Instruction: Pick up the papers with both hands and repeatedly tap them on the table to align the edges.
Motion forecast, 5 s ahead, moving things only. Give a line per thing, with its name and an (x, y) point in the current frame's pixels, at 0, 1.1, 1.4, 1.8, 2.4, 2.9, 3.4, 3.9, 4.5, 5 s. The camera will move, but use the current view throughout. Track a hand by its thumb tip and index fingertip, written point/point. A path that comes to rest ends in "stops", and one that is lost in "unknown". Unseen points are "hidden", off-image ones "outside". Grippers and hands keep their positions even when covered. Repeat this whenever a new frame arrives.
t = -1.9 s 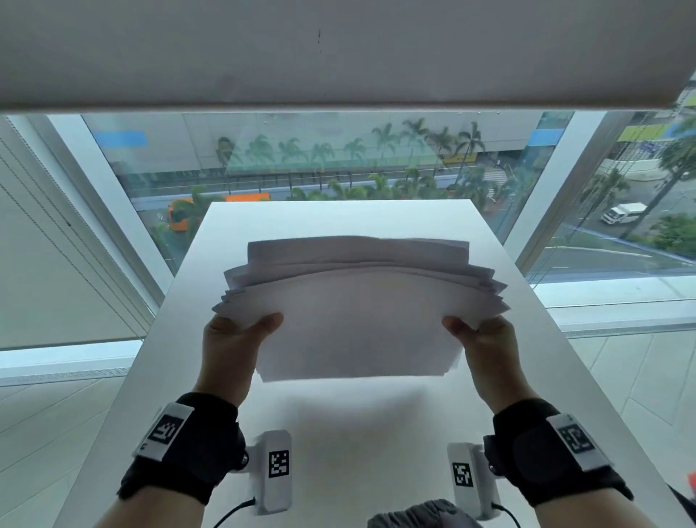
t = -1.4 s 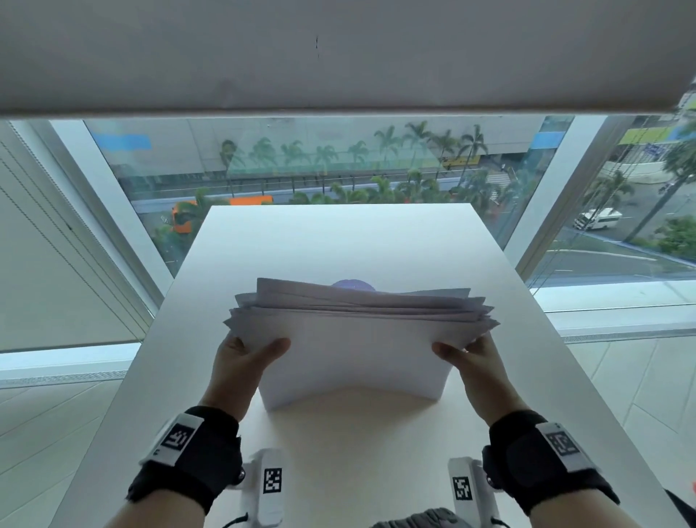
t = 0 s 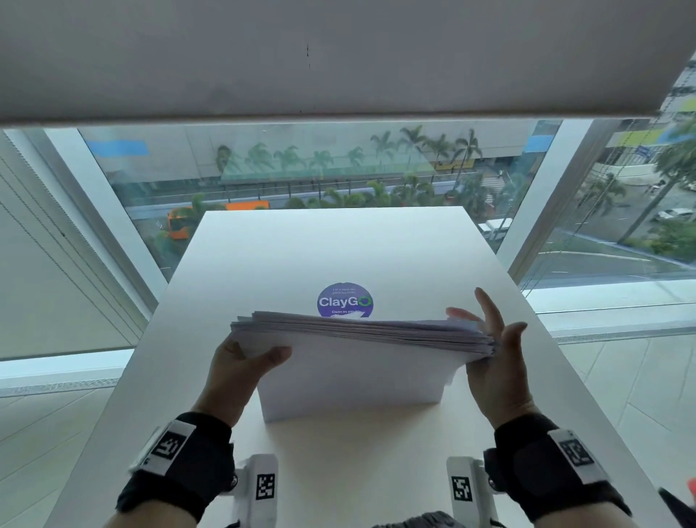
stack of white papers: (357, 365) (369, 301) (367, 315) (363, 330) (364, 345) (362, 343) (358, 344) (359, 346) (365, 344) (356, 351)
left hand: (287, 356)/(283, 330) (287, 298)/(281, 288) (291, 313)/(287, 305) (294, 325)/(286, 312) (307, 358)/(301, 333) (300, 348)/(298, 338) (302, 351)/(304, 342) (302, 354)/(306, 344) (304, 353)/(308, 339) (304, 355)/(306, 338)
right hand: (523, 322)/(471, 287) (450, 312)/(451, 308) (450, 317)/(449, 315) (437, 314)/(443, 293) (424, 359)/(431, 325) (455, 306)/(470, 273) (427, 329)/(450, 260) (363, 338)/(364, 264) (290, 344)/(270, 276) (380, 316)/(398, 241)

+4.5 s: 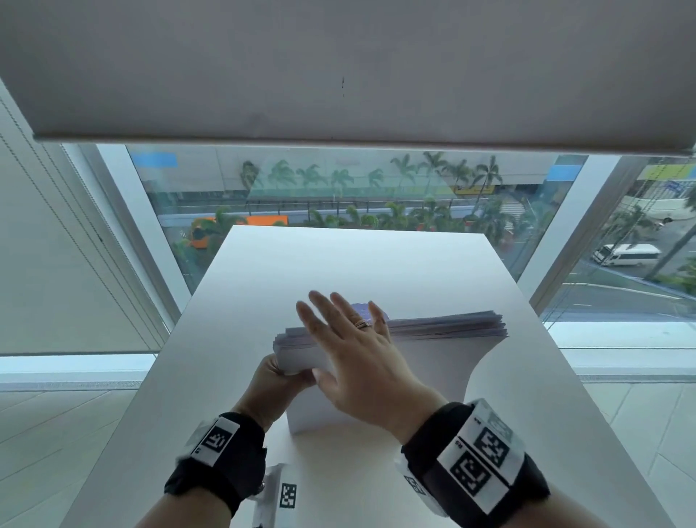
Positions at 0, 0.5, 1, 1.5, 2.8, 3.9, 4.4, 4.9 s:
stack of white papers: (386, 368) (377, 375) (379, 371) (380, 340) (380, 364) (383, 377) stops
left hand: (323, 372)/(329, 358) (324, 374)/(326, 357) (321, 372)/(323, 365) (317, 351)/(311, 346) (322, 369)/(317, 341) (322, 363)/(315, 342) (323, 358)/(318, 334) (311, 342)/(313, 339)
right hand: (313, 362)/(298, 295) (402, 341)/(423, 268) (472, 363)/(519, 300) (456, 353)/(455, 346) (452, 362)/(463, 340) (477, 343)/(479, 330) (497, 335)/(478, 322) (466, 358)/(471, 350)

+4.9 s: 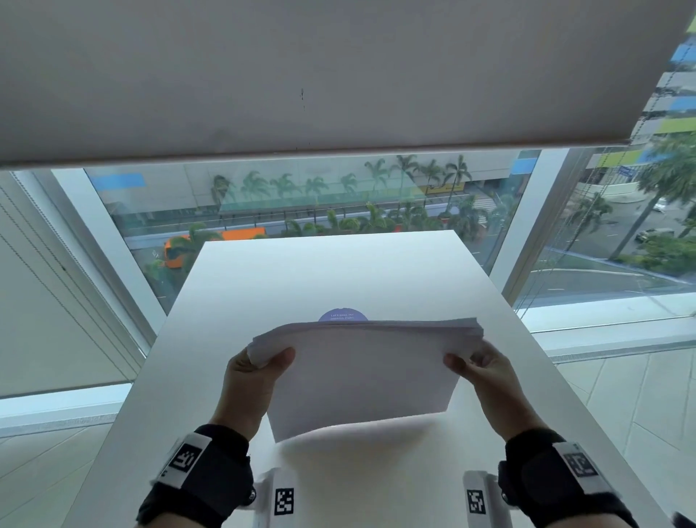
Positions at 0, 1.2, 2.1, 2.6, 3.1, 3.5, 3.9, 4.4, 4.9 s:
stack of white papers: (363, 375) (356, 337) (357, 368) (357, 368) (359, 367) (359, 369) stops
left hand: (290, 351)/(292, 347) (304, 343)/(300, 333) (312, 364)/(313, 344) (307, 363)/(312, 345) (306, 359)/(313, 344) (307, 361)/(312, 342) (307, 362)/(315, 353) (309, 364)/(317, 350) (305, 366)/(315, 347)
right hand: (441, 351)/(445, 343) (415, 334)/(415, 328) (424, 335)/(403, 286) (425, 337)/(405, 287) (429, 336)/(407, 285) (380, 342)/(358, 273) (287, 361)/(273, 279) (323, 343)/(306, 269) (392, 347)/(394, 269)

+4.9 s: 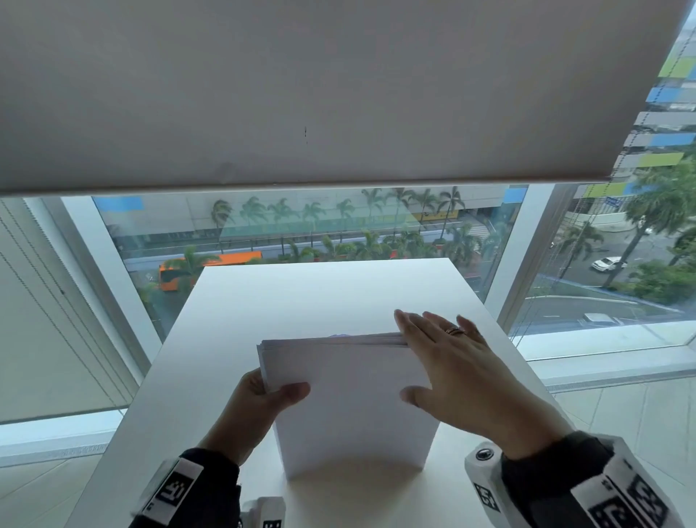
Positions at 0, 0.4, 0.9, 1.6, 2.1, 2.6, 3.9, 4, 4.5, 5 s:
stack of white papers: (355, 400) (356, 401) (358, 397) (359, 399) (364, 374) (355, 355) (362, 413) (361, 414) (354, 416) (352, 405)
left hand: (305, 393)/(315, 374) (311, 402)/(314, 373) (308, 391)/(313, 373) (310, 389)/(315, 380) (277, 386)/(238, 346) (294, 369)/(286, 359) (299, 418)/(293, 395) (297, 423)/(297, 398) (297, 427)/(302, 398) (299, 418)/(296, 404)
right hand: (390, 374)/(392, 297) (408, 368)/(415, 293) (420, 379)/(422, 341) (369, 359)/(368, 305) (394, 315)/(391, 316) (443, 348)/(441, 347) (447, 378)/(446, 343) (443, 392)/(435, 346) (433, 389)/(420, 355) (429, 371)/(419, 358)

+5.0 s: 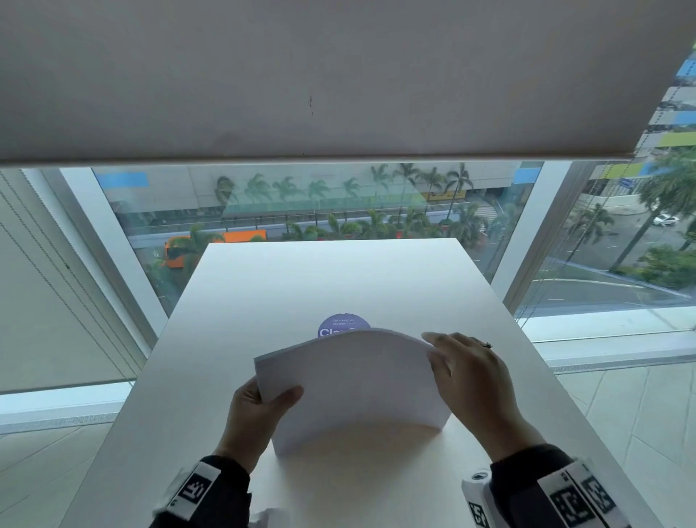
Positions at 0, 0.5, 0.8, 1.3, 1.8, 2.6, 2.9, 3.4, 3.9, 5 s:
stack of white papers: (356, 383) (354, 392) (359, 392) (359, 393) (360, 397) (355, 399) (355, 402) (356, 392) (358, 381) (360, 388)
left hand: (302, 395)/(299, 382) (307, 404)/(303, 381) (308, 400)/(310, 384) (306, 410)/(309, 382) (309, 414)/(311, 390) (305, 412)/(308, 385) (300, 409)/(307, 383) (302, 389)/(303, 384) (279, 351)/(283, 353) (314, 384)/(313, 325)
right hand: (435, 351)/(425, 338) (439, 358)/(419, 340) (419, 363)/(396, 335) (369, 374)/(347, 336) (339, 404)/(298, 362) (396, 381)/(383, 311) (418, 364)/(407, 315) (427, 369)/(430, 342) (425, 375)/(425, 365) (422, 391)/(423, 375)

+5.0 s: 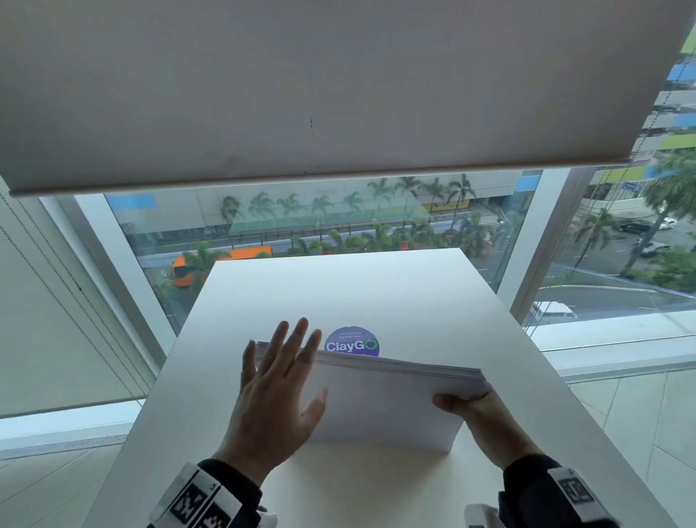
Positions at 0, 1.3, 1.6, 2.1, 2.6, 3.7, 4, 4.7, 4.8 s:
stack of white papers: (368, 401) (367, 405) (365, 404) (364, 408) (368, 414) (370, 410) (369, 398) (367, 383) (366, 385)
left hand: (322, 398)/(319, 338) (382, 398)/(384, 327) (419, 427)/(422, 364) (458, 407)/(494, 353) (372, 430)/(357, 340) (308, 410)/(290, 369) (295, 381)/(295, 379) (279, 360)/(292, 377) (274, 360)/(293, 368)
right hand: (430, 402)/(431, 386) (435, 404)/(432, 389) (433, 406)/(429, 388) (439, 410)/(428, 391) (432, 408)/(433, 394) (438, 410)/(431, 395) (434, 380)/(434, 377) (444, 348)/(430, 354) (457, 344)/(436, 353)

